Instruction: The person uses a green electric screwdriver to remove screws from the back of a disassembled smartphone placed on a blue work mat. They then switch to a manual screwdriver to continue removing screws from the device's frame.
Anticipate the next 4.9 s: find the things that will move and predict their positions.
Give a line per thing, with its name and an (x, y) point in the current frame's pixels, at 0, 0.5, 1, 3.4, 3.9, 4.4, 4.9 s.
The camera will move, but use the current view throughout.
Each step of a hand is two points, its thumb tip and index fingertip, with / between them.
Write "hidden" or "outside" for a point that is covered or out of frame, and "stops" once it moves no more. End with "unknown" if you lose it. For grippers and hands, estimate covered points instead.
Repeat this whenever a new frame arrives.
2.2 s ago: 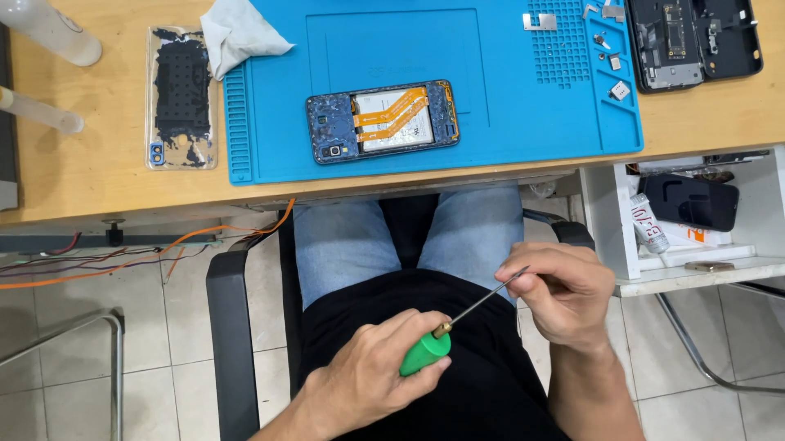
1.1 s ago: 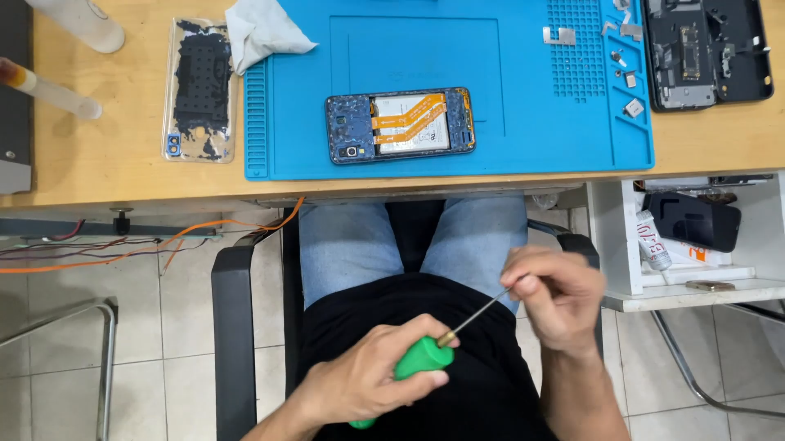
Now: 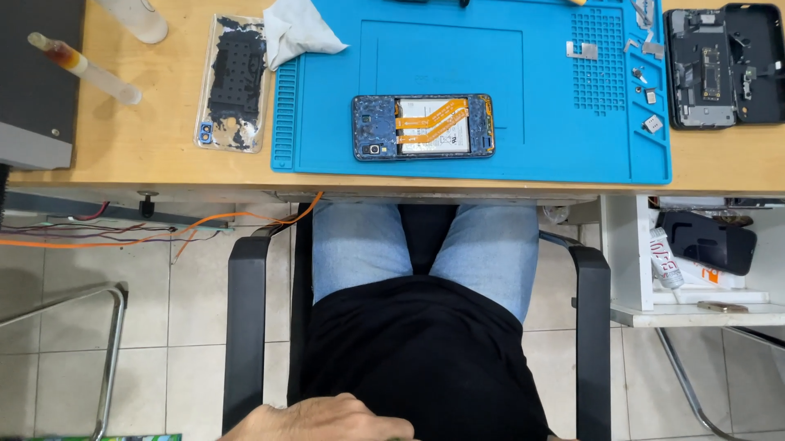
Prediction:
green electric screwdriver: hidden (349, 402) (408, 329) (312, 76) stops
silver tweezers: hidden (597, 348) (465, 312) (393, 69) stops
left hand: outside (375, 407)/(363, 400) (441, 342)/(435, 309) (195, 274)/(188, 278) (266, 233)/(264, 233) (265, 214)/(271, 212) (365, 176)/(358, 142)

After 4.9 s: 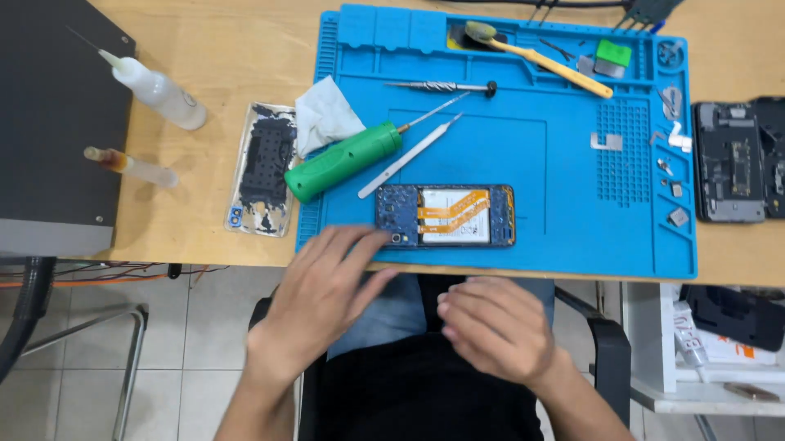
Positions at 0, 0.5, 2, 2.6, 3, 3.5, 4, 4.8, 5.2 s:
green electric screwdriver: (343, 162) (343, 162) (373, 147) (441, 332) (427, 435) outside outside (322, 424) (353, 419)
opened blue smartphone with orange cables: (445, 216) (451, 221) (519, 206) (503, 210) stops
white desk drawer: (714, 349) (733, 347) hidden hidden hidden hidden hidden hidden hidden
left hand: (387, 271)/(382, 239) (428, 265)/(427, 188) (396, 171)/(381, 120) (437, 372)/(439, 304) (393, 434)/(375, 423) outside (187, 417)/(211, 418) (163, 431)/(168, 429) outside/(201, 439)
right hand: (463, 323)/(458, 306) outside/(783, 362) (514, 201)/(512, 158) (457, 367)/(447, 266) outside/(422, 374) outside/(407, 393) outside/(368, 436) (346, 424)/(333, 381) (387, 415)/(361, 384)

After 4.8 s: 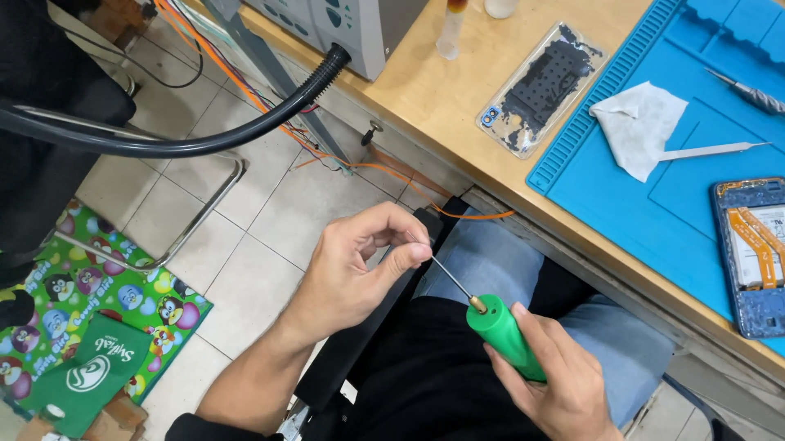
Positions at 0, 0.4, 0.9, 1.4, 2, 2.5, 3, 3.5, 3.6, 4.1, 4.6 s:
green electric screwdriver: (507, 337) (551, 351) (585, 381) (572, 375) (627, 393) (739, 407) outside outside outside outside (643, 319)
opened blue smartphone with orange cables: (754, 255) (754, 255) (754, 255) (754, 255) (754, 255) (754, 255) (754, 265) (722, 244) (722, 244) (730, 241) (746, 236)
left hand: (429, 250)/(422, 252) (439, 279)/(451, 277) (448, 305)/(420, 315) (394, 251)/(383, 255) (346, 213)/(326, 222) (461, 180)/(442, 184) (693, 243)/outside (586, 146)/(564, 168) (568, 151)/(576, 138) (667, 253)/(759, 169) (693, 242)/(701, 201)
right hand: (490, 353)/(516, 307) (544, 369)/(555, 325) (578, 403)/(579, 353) (588, 402)/(589, 352) (595, 402)/(629, 350) (784, 421)/(740, 361) outside outside outside outside (671, 287)/(599, 279)

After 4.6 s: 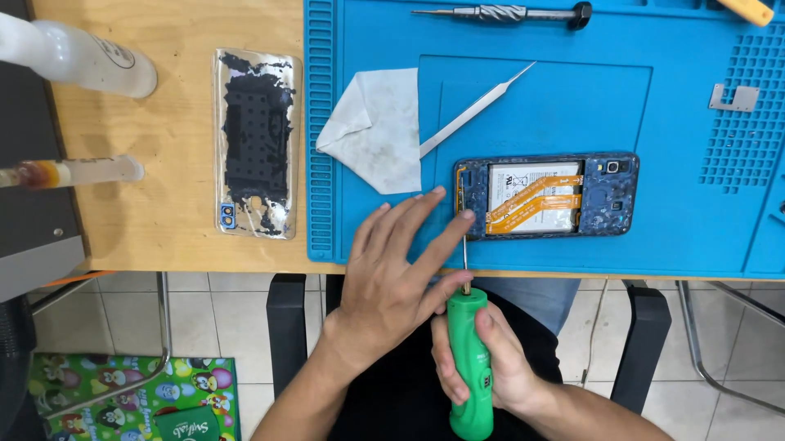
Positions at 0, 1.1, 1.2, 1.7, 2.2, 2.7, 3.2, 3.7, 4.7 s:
green electric screwdriver: (470, 359) (468, 360) (467, 358) (467, 354) (472, 369) (469, 378) (469, 387) (467, 383) (465, 375)
left hand: (474, 274)/(469, 214) (481, 271)/(468, 226) (479, 270)/(467, 224) (457, 249)/(435, 253) (444, 244)/(435, 246) (491, 277)/(444, 241) (490, 278)/(446, 242) (490, 277)/(442, 245) (488, 276)/(428, 269)
right hand: (483, 313)/(431, 316) (483, 315)/(436, 326) (482, 312)/(434, 323) (480, 309)/(433, 318) (481, 333)/(443, 335) (480, 339)/(439, 343) (479, 350)/(439, 353) (479, 343)/(437, 347) (477, 336)/(435, 342)

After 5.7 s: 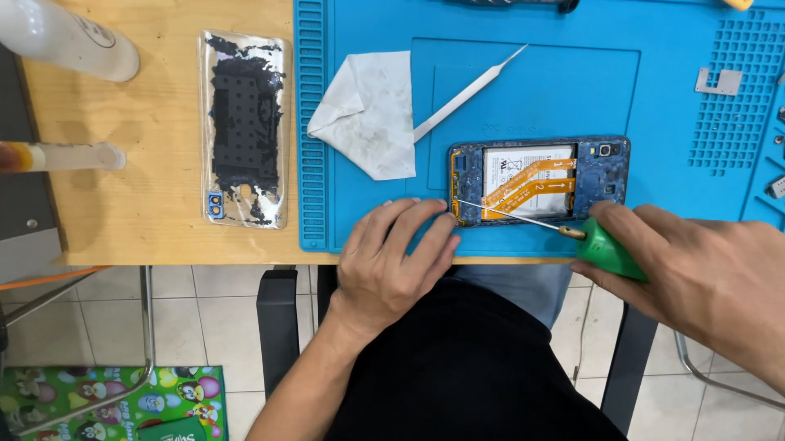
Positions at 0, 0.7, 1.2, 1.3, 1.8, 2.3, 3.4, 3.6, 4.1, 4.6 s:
green electric screwdriver: (610, 250) (631, 236) (594, 260) (580, 269) (571, 273) (565, 269) (547, 280) (537, 295) (509, 309) (510, 309)
left hand: (456, 227)/(450, 217) (450, 222)/(449, 214) (451, 220)/(448, 213) (454, 217)/(456, 208) (467, 217)/(483, 196) (465, 216)/(486, 195) (462, 218)/(485, 197) (462, 219)/(485, 198) (468, 221)/(484, 196) (460, 221)/(477, 198)
right hand: (579, 271)/(609, 220) (615, 263)/(612, 191) (569, 282)/(590, 226) (557, 294)/(581, 247) (547, 293)/(577, 254) (544, 291)/(580, 258) (527, 294)/(570, 275) (513, 308)/(548, 256) (483, 318)/(509, 291) (480, 317)/(503, 292)

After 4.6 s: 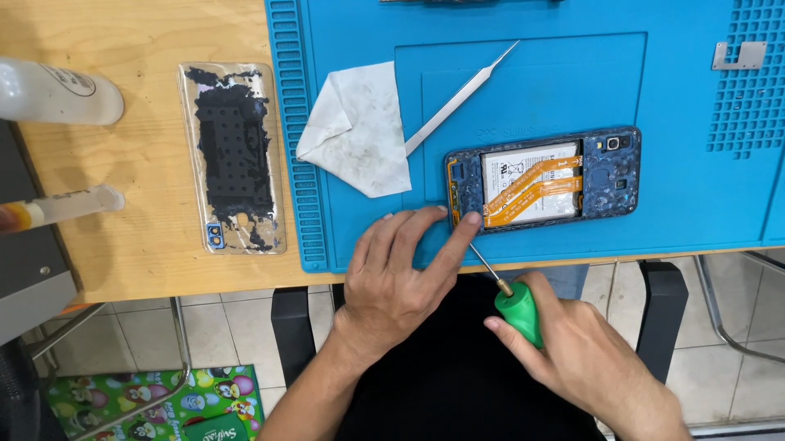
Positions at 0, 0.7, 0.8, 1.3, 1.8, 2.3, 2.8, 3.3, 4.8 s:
green electric screwdriver: (520, 314) (514, 335) (519, 322) (520, 294) (520, 292) (524, 293) (536, 307) (532, 291) (626, 336)
left hand: (459, 236)/(473, 213) (456, 217)/(454, 214) (455, 216)/(452, 213) (452, 217)/(444, 213) (455, 219)/(452, 214) (448, 219)/(442, 219) (469, 257)/(454, 229) (190, 324)/(201, 312) (511, 235)/(494, 146)
right hand: (490, 324)/(512, 295) (492, 348)/(500, 325) (498, 336)/(506, 313) (498, 291)/(497, 268) (498, 290)/(506, 291) (499, 287)/(499, 284) (498, 283)/(502, 288) (499, 271)/(501, 275) (599, 351)/(599, 315)

